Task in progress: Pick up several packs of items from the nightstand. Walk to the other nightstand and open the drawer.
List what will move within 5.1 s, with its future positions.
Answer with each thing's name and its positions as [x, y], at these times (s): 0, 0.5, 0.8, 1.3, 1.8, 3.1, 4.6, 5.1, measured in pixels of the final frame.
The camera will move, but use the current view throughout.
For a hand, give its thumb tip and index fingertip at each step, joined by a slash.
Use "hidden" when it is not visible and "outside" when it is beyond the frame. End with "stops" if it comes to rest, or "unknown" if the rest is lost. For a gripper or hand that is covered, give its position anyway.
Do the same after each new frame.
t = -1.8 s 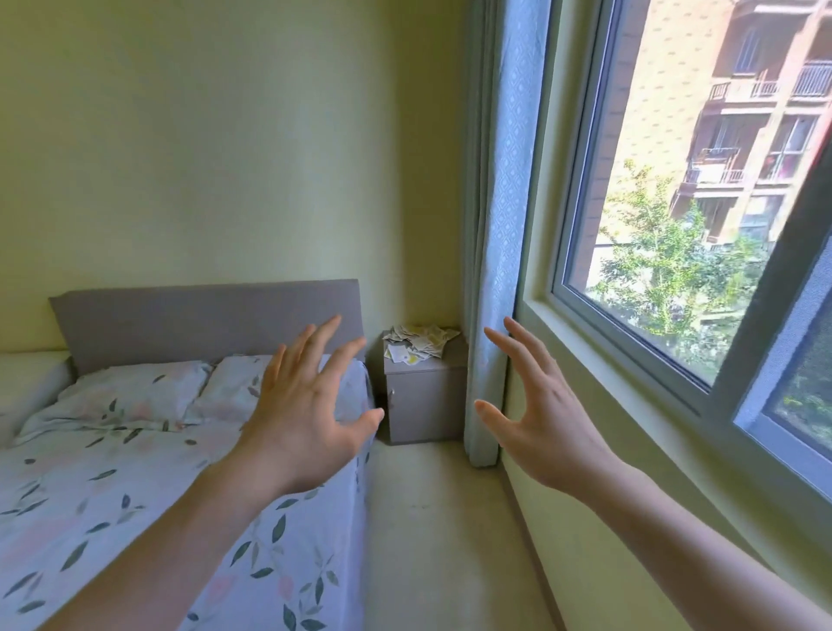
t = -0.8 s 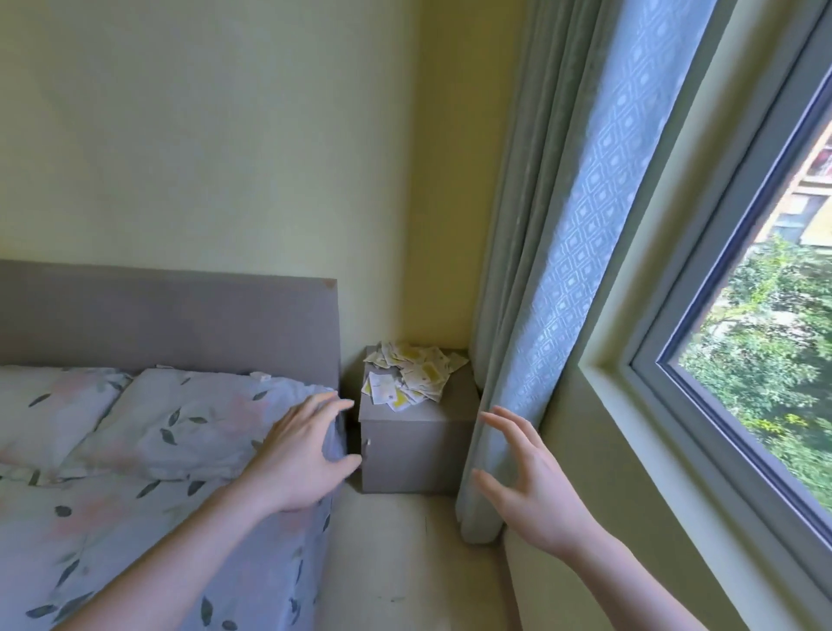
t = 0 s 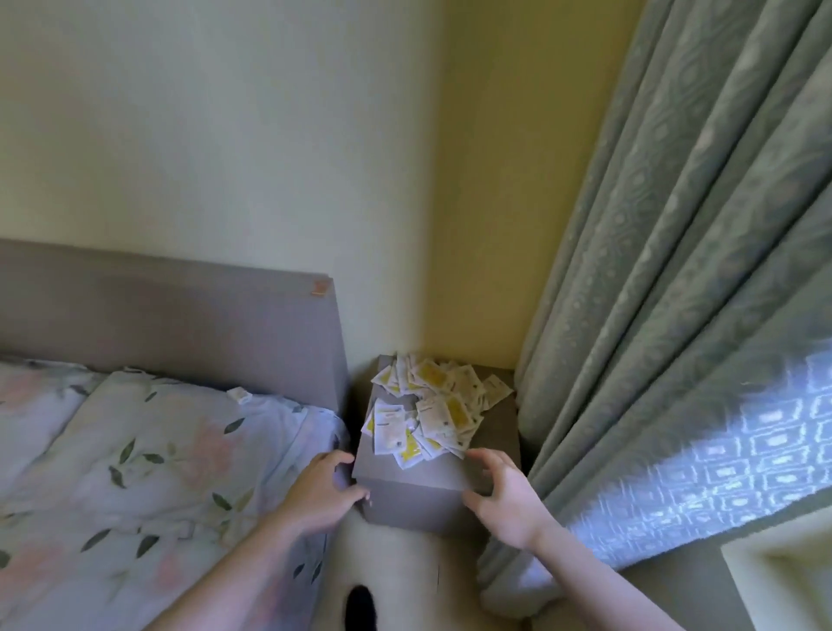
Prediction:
white-backed snack packet: [389, 428] [389, 428] [389, 428] [390, 425] [397, 426] [367, 405] hidden hidden
white-backed snack packet: [435, 418] [435, 418] [435, 418] [433, 413] [437, 416] [433, 391] outside hidden
yellow patterned snack packet: [459, 414] [459, 414] [459, 414] [455, 410] [457, 414] [457, 387] outside hidden
yellow patterned snack packet: hidden [370, 415] [370, 415] [372, 411] [379, 405] [351, 376] hidden hidden
left hand: [368, 490]/[355, 459] [366, 410]/[358, 402] [381, 407]/[367, 400] [391, 420]/[365, 412] [392, 418]/[381, 420] [357, 400]/[353, 393] unknown
right hand: [467, 500]/[466, 459] [451, 414]/[455, 402] [444, 404]/[453, 396] [431, 410]/[459, 397] [435, 415]/[452, 409] [437, 385]/[445, 381] outside unknown

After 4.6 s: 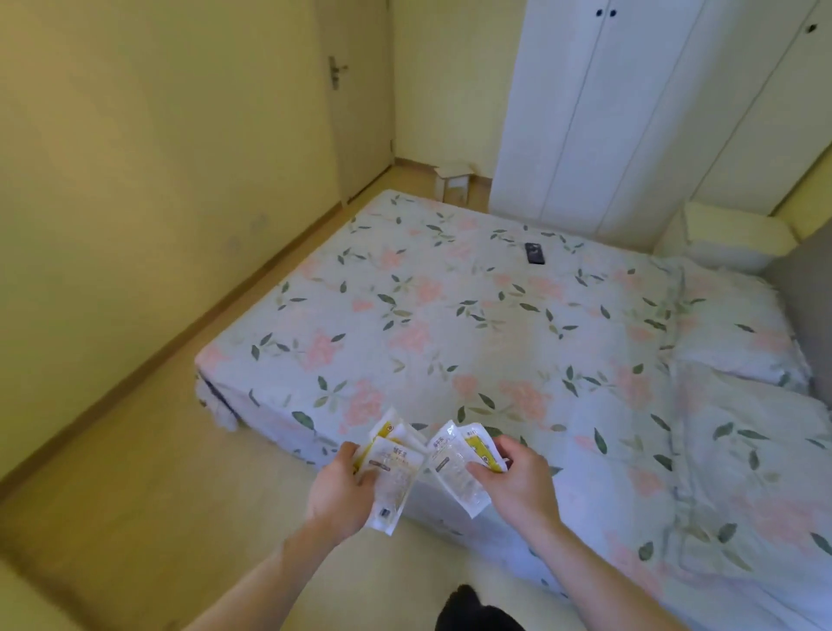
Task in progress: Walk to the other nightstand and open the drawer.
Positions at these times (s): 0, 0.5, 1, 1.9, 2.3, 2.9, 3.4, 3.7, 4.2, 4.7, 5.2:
white-backed snack packet: [390, 484] [213, 396] [52, 349] [66, 199] [114, 162] [215, 132] [275, 104] [309, 93] [361, 81] [407, 70] [465, 76]
white-backed snack packet: [458, 468] [270, 359] [108, 306] [121, 204] [158, 172] [242, 150] [303, 113] [331, 103] [379, 94] [422, 82] [471, 84]
yellow patterned snack packet: [484, 448] [285, 335] [117, 281] [132, 190] [168, 161] [252, 144] [312, 107] [341, 98] [386, 92] [430, 79] [476, 83]
yellow patterned snack packet: [381, 433] [189, 367] [16, 326] [61, 181] [119, 149] [227, 121] [281, 96] [316, 86] [371, 76] [415, 65] [479, 73]
left hand: [365, 470]/[362, 463] [185, 393]/[186, 389] [19, 345]/[18, 343] [50, 192]/[51, 187] [105, 154]/[107, 151] [211, 123]/[214, 122] [270, 97]/[273, 95] [306, 85]/[308, 85] [360, 73]/[362, 73] [406, 63]/[408, 62] [467, 67]/[469, 67]
right hand: [468, 465]/[473, 457] [274, 350]/[276, 344] [109, 294]/[111, 287] [115, 190]/[122, 190] [154, 160]/[157, 154] [239, 138]/[243, 137] [302, 102]/[304, 100] [330, 89]/[337, 90] [377, 83]/[381, 84] [422, 71]/[424, 71] [470, 73]/[473, 74]

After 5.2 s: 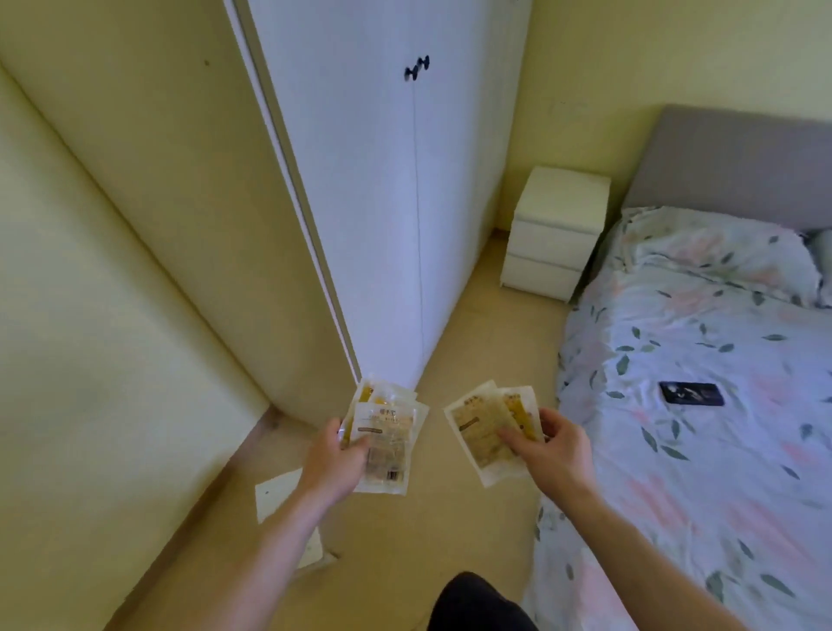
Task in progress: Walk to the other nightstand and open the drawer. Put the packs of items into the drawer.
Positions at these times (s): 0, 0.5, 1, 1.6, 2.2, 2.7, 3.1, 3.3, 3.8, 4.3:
white-backed snack packet: [383, 446] [497, 291] [524, 215] [554, 175] [559, 180] [551, 205] stops
white-backed snack packet: [484, 432] [569, 305] [584, 215] [609, 173] [597, 177] [573, 210] stops
yellow patterned snack packet: [521, 415] [600, 313] [608, 224] [631, 186] [610, 188] [585, 220] stops
yellow patterned snack packet: [365, 394] [487, 262] [514, 197] [547, 163] [551, 173] [542, 201] stops
left hand: [372, 431]/[371, 423] [489, 274]/[490, 271] [520, 199]/[519, 199] [553, 160]/[551, 163] [558, 168]/[555, 171] [551, 193]/[546, 198] [514, 217]/[508, 213] [524, 222]/[517, 220] [515, 228]/[514, 225] [510, 238]/[512, 239]
right hand: [501, 429]/[512, 419] [583, 294]/[589, 291] [596, 201]/[602, 198] [619, 159]/[623, 158] [604, 164]/[607, 165] [578, 196]/[584, 205] [598, 232]/[605, 233] [582, 233]/[596, 234] [588, 243]/[594, 244] [579, 250]/[584, 256]

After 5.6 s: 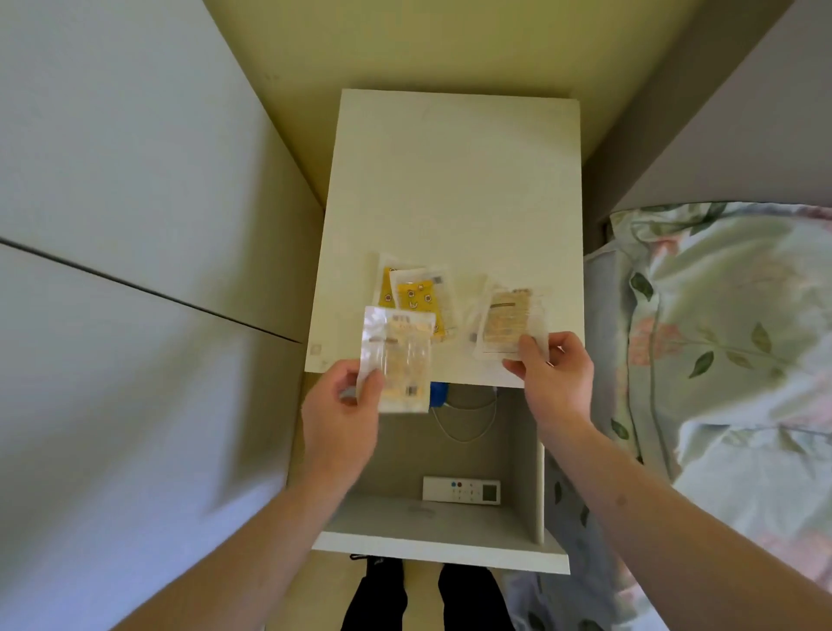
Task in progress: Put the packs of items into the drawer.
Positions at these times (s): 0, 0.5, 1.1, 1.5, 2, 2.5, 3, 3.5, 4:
white-backed snack packet: [397, 359] [388, 468] [390, 461] hidden hidden hidden hidden hidden hidden
white-backed snack packet: [510, 321] [464, 462] [428, 463] [383, 463] [365, 460] [360, 466] [360, 466] hidden hidden
yellow patterned snack packet: [520, 319] [520, 319] [520, 319] [520, 319] [520, 319] [520, 319] [513, 318] [527, 342] [520, 381]
yellow patterned snack packet: [421, 302] [421, 302] [421, 302] [421, 302] [421, 302] [421, 302] [431, 307] [451, 315] [478, 329]
left hand: [379, 376]/[382, 379] [379, 470]/[378, 470] [372, 478]/[380, 451] [294, 456]/[309, 447] [288, 445]/[297, 438] [331, 382]/[334, 370] [431, 311]/[391, 278] [452, 336]/[427, 313] [482, 345]/[457, 336]
right hand: [527, 339]/[533, 346] [481, 478]/[481, 458] [445, 484]/[443, 471] [399, 483]/[404, 473] [383, 476]/[389, 456] [413, 447]/[398, 418] [488, 314]/[546, 287] [502, 339]/[528, 328] [509, 377]/[519, 370]

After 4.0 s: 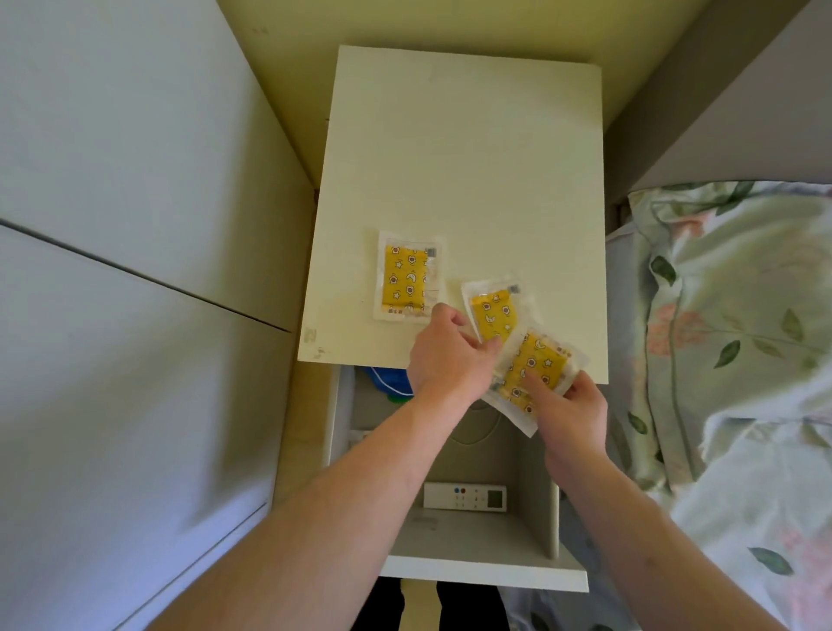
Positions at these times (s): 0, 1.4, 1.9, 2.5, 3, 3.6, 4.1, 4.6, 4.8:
yellow patterned snack packet: [534, 372] [371, 468] hidden hidden hidden hidden hidden hidden hidden
yellow patterned snack packet: [495, 314] [308, 439] [366, 474] [363, 465] [360, 468] [360, 468] [360, 468] [360, 468] hidden
yellow patterned snack packet: [407, 277] [407, 277] [407, 277] [407, 277] [407, 272] [402, 338] [388, 415] [372, 471] [362, 471]
left hand: [500, 331]/[471, 321] [280, 446]/[281, 435] [342, 470]/[341, 464] [301, 411]/[309, 396] [423, 373]/[423, 286] [365, 418]/[369, 406] [297, 409]/[307, 396] [281, 461]/[290, 454] [284, 460]/[293, 454]
right hand: [529, 367]/[541, 359] [379, 470]/[376, 457] [393, 486]/[377, 469] [384, 483]/[377, 463] [467, 462]/[443, 425] [421, 405]/[413, 399] [407, 439]/[425, 435] [381, 491]/[382, 473] [375, 494]/[372, 477]

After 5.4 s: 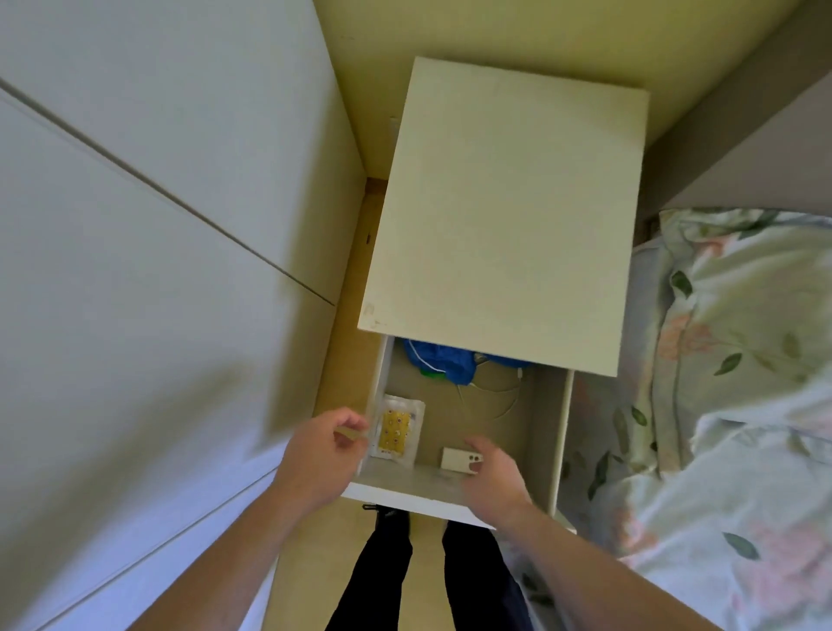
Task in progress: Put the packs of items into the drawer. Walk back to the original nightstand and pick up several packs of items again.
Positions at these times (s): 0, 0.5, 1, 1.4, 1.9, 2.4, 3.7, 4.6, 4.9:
left hand: [364, 436]/[372, 426] outside/[559, 597] unknown
right hand: [471, 484]/[466, 439] outside/[735, 630] unknown

